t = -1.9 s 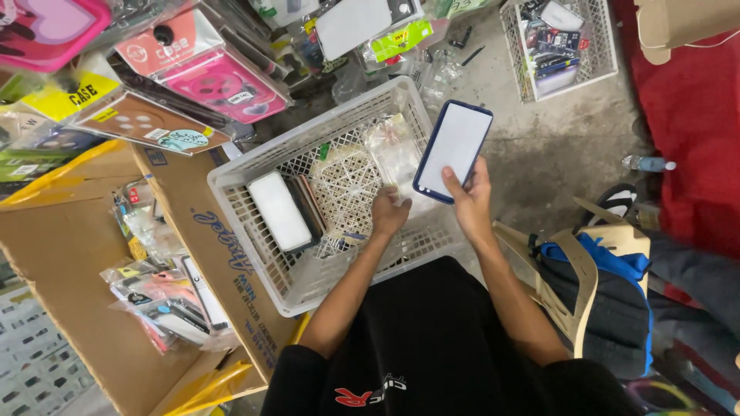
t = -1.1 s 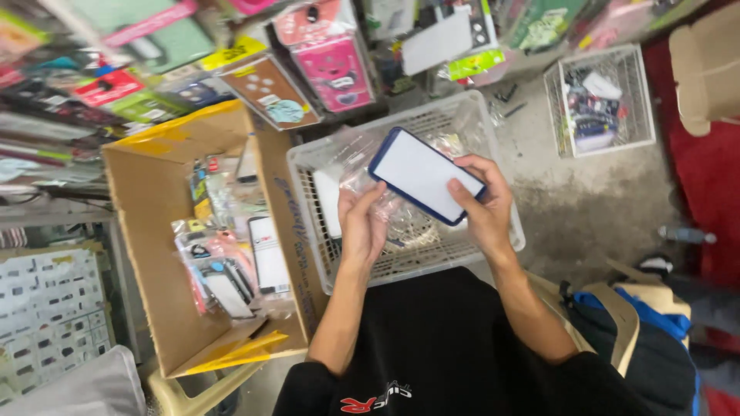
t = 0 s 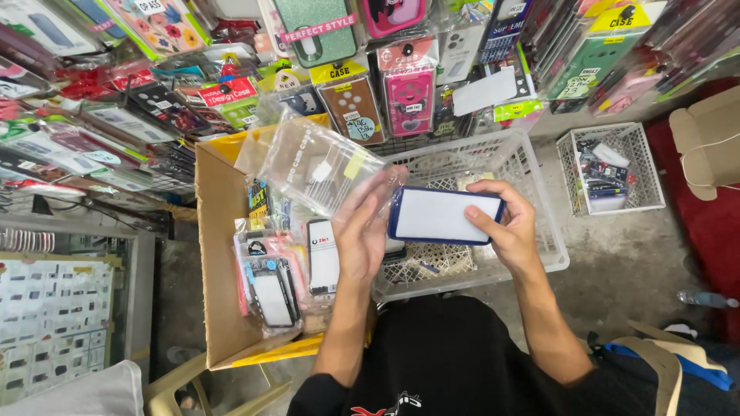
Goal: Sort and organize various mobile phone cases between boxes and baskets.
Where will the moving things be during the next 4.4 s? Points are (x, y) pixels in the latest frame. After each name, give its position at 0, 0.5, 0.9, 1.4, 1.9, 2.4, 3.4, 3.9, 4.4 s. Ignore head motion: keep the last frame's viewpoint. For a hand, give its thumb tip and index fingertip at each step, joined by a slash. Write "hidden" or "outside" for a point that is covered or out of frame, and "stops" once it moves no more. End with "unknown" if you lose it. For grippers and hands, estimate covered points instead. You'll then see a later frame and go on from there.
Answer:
navy blue phone case: (445, 216) (446, 216) (447, 204) (428, 209) (417, 212) (387, 219) (276, 239) (285, 277) (285, 277)
clear sleeve with white lettering: (320, 169) (327, 161) (309, 165) (313, 164) (299, 181) (285, 176) (271, 229) (282, 268) (282, 268)
left hand: (370, 202)/(383, 171) (385, 193)/(391, 183) (394, 199)/(389, 175) (371, 197)/(368, 169) (378, 198)/(361, 171) (341, 214)/(329, 187) (275, 265)/(265, 243) (305, 246)/(299, 223) (348, 225)/(345, 205)
right hand: (469, 210)/(473, 189) (468, 209)/(471, 187) (468, 198)/(478, 178) (450, 210)/(459, 190) (437, 216)/(448, 197) (404, 221)/(409, 200) (314, 256)/(320, 215) (397, 233)/(407, 216) (386, 232)/(395, 216)

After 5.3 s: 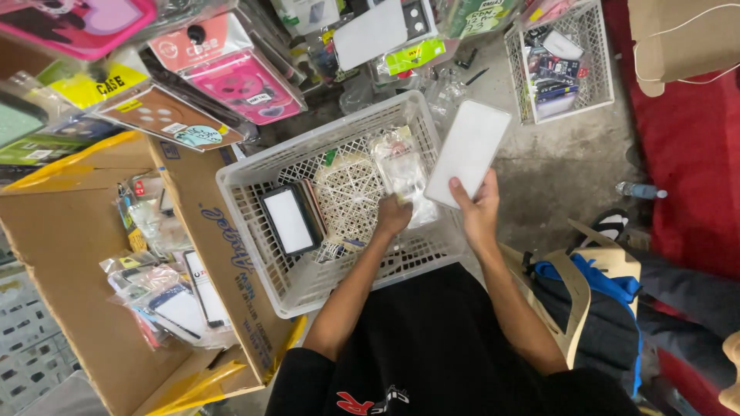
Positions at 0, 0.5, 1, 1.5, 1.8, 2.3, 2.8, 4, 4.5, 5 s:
translucent white phone case: (468, 154) (455, 157) (347, 194) (314, 225) (315, 232) (300, 254) (271, 259) (152, 285) (201, 299) (201, 299)
clear sleeve with barcode: (402, 173) (395, 170) (219, 210) (134, 260) (117, 262) (84, 276) (57, 250) (142, 277) (198, 294) (198, 294)
left hand: (410, 203)/(399, 198) (400, 203)/(390, 191) (259, 224)/(252, 195) (156, 280)/(145, 241) (146, 294)/(130, 247) (131, 323)/(92, 264) (147, 312)/(108, 275) (150, 328)/(100, 304) (135, 329)/(100, 309) (211, 303)/(193, 273)
right hand: (453, 180)/(465, 169) (444, 183)/(456, 172) (360, 238)/(380, 181) (328, 272)/(342, 225) (328, 279)/(336, 232) (311, 296)/(312, 250) (274, 304)/(283, 263) (213, 275)/(209, 239) (298, 242)/(302, 224) (303, 234)/(309, 208)

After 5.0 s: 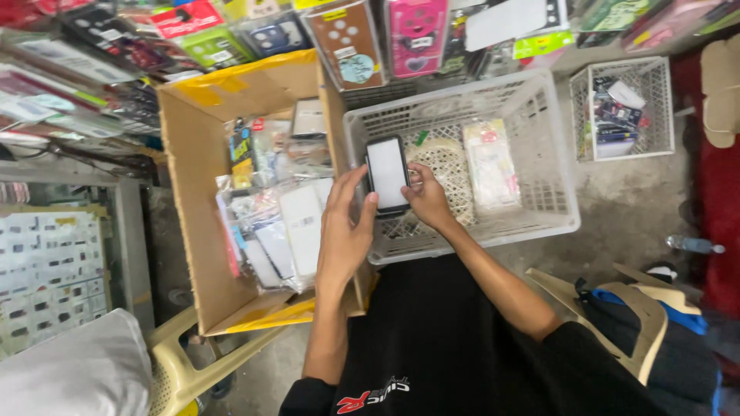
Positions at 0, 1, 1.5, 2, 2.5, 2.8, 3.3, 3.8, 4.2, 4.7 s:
black phone case: (387, 173) (575, 130) (577, 130) (515, 137) (474, 143) (453, 152) (410, 186) (335, 203) (285, 188) (313, 224)
clear sleeve with pink header: (491, 164) (491, 164) (486, 154) (443, 115) (323, 153) (309, 157) (285, 152) (269, 174) (278, 179) (309, 214)
left hand: (373, 195)/(362, 165) (491, 185)/(475, 171) (481, 178)/(472, 165) (467, 139)/(454, 130) (384, 152)/(355, 136) (359, 158)/(340, 138) (365, 179)/(335, 144) (296, 192)/(280, 170) (310, 222)/(268, 187) (306, 227)/(277, 210)
right hand: (404, 190)/(413, 167) (571, 140)/(583, 128) (573, 138)/(583, 127) (527, 149)/(548, 116) (486, 161)/(507, 117) (464, 170)/(485, 131) (422, 196)/(426, 157) (379, 248)/(375, 185) (350, 243)/(348, 182) (413, 189)/(405, 166)

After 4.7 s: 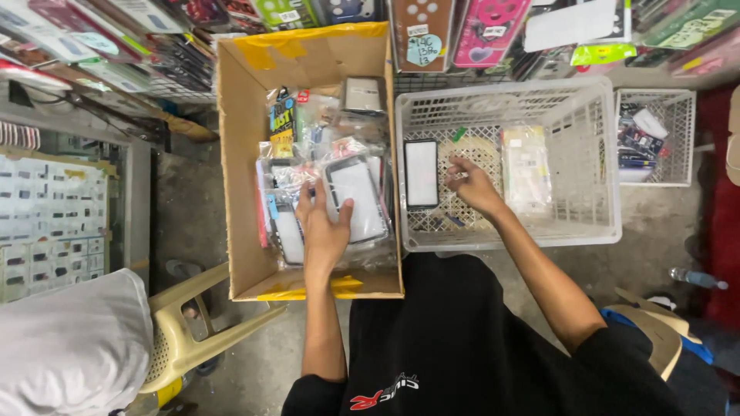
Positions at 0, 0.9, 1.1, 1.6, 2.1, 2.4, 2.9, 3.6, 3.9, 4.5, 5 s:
slim black phone case: (421, 172) (446, 158) (500, 155) (599, 152) (594, 149) (590, 148) (563, 145) (516, 164) (497, 176) (446, 176) (365, 155)
clear sleeve with white sticker: (526, 169) (526, 169) (526, 169) (525, 157) (524, 156) (541, 125) (464, 104) (414, 117) (386, 108) (368, 113) (357, 143)
left hand: (351, 202)/(325, 180) (460, 165)/(442, 137) (507, 160)/(493, 143) (523, 190)/(511, 182) (532, 187)/(514, 176) (534, 155)/(524, 153) (493, 132)/(475, 108) (464, 133)/(445, 108) (448, 144)/(424, 108) (424, 164)/(378, 126) (387, 191)/(351, 158)
right hand: (454, 181)/(448, 157) (461, 179)/(460, 161) (521, 167)/(521, 152) (626, 159)/(627, 150) (620, 156)/(623, 145) (628, 152)/(645, 130) (614, 148)/(619, 123) (554, 173)/(564, 141) (528, 181)/(530, 150) (483, 200)/(492, 156) (403, 211)/(420, 147)

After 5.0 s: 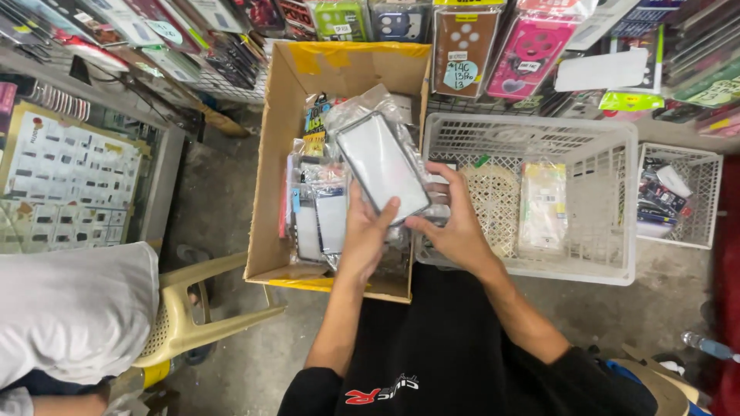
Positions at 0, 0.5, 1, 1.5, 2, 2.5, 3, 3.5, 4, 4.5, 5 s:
slim black phone case: (383, 166) (376, 209) (366, 202) stops
clear sleeve with white sticker: (377, 154) (375, 200) (369, 196) stops
rugged black phone case: (438, 192) (438, 192) (435, 194) (467, 188) (649, 177) (636, 184) (602, 181) (586, 186) (521, 188) (512, 192) (486, 190)
clear sleeve with barcode and yellow sticker: (542, 208) (542, 208) (542, 208) (542, 208) (542, 208) (528, 202) (525, 193) (495, 145) (461, 111) (431, 107) (417, 112)
left hand: (398, 200)/(370, 166) (381, 226)/(356, 202) (387, 195)/(365, 161) (484, 184)/(473, 155) (537, 204)/(528, 195) (511, 215)/(508, 209) (535, 193)/(534, 189) (503, 136)/(495, 114) (486, 135)/(456, 98) (492, 157)/(466, 109) (470, 161)/(451, 130)
right hand: (410, 221)/(434, 165) (458, 192)/(464, 178) (441, 206)/(452, 192) (462, 210)/(459, 201) (632, 201)/(647, 186) (626, 203)/(638, 193) (624, 200)/(641, 174) (621, 199)/(639, 173) (551, 207)/(569, 175) (537, 210)/(554, 180) (512, 209)/(525, 180)

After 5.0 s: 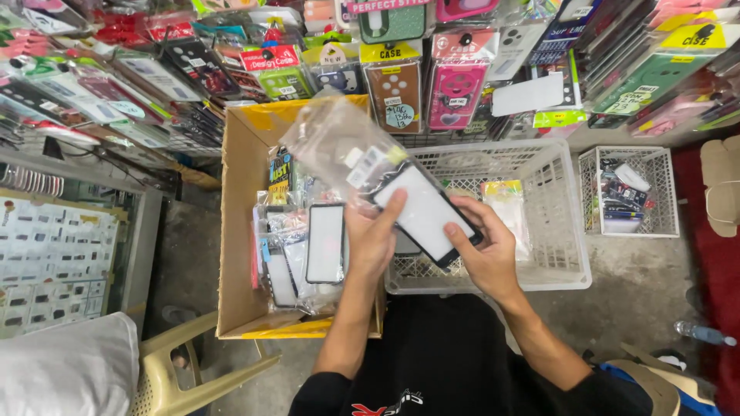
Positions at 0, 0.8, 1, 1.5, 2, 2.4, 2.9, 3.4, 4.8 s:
rugged black phone case: (424, 214) (348, 199) (332, 225) (332, 237) stops
clear sleeve with barcode and yellow sticker: (347, 154) (343, 190) (331, 218) (332, 230) stops
dark green phone case: (406, 243) (406, 243) (406, 243) (401, 222) (412, 213) (559, 169) (585, 167) (578, 162) (451, 212)
clear sleeve with green strip: (508, 216) (508, 216) (508, 216) (508, 216) (508, 216) (508, 216) (500, 208) (507, 191) (331, 159)
left hand: (397, 193)/(378, 166) (353, 239)/(326, 207) (333, 251)/(308, 219) (343, 233)/(325, 206) (420, 222)/(414, 195) (503, 192)/(488, 186) (494, 227)/(478, 205) (502, 206)/(498, 199) (386, 180)/(369, 158)
right hand: (447, 229)/(454, 201) (364, 259)/(372, 203) (406, 196)/(409, 170) (409, 238)/(414, 227) (418, 234)/(429, 214) (549, 202)/(568, 178) (574, 196)/(598, 180) (576, 193)/(589, 171) (475, 226)/(478, 197)

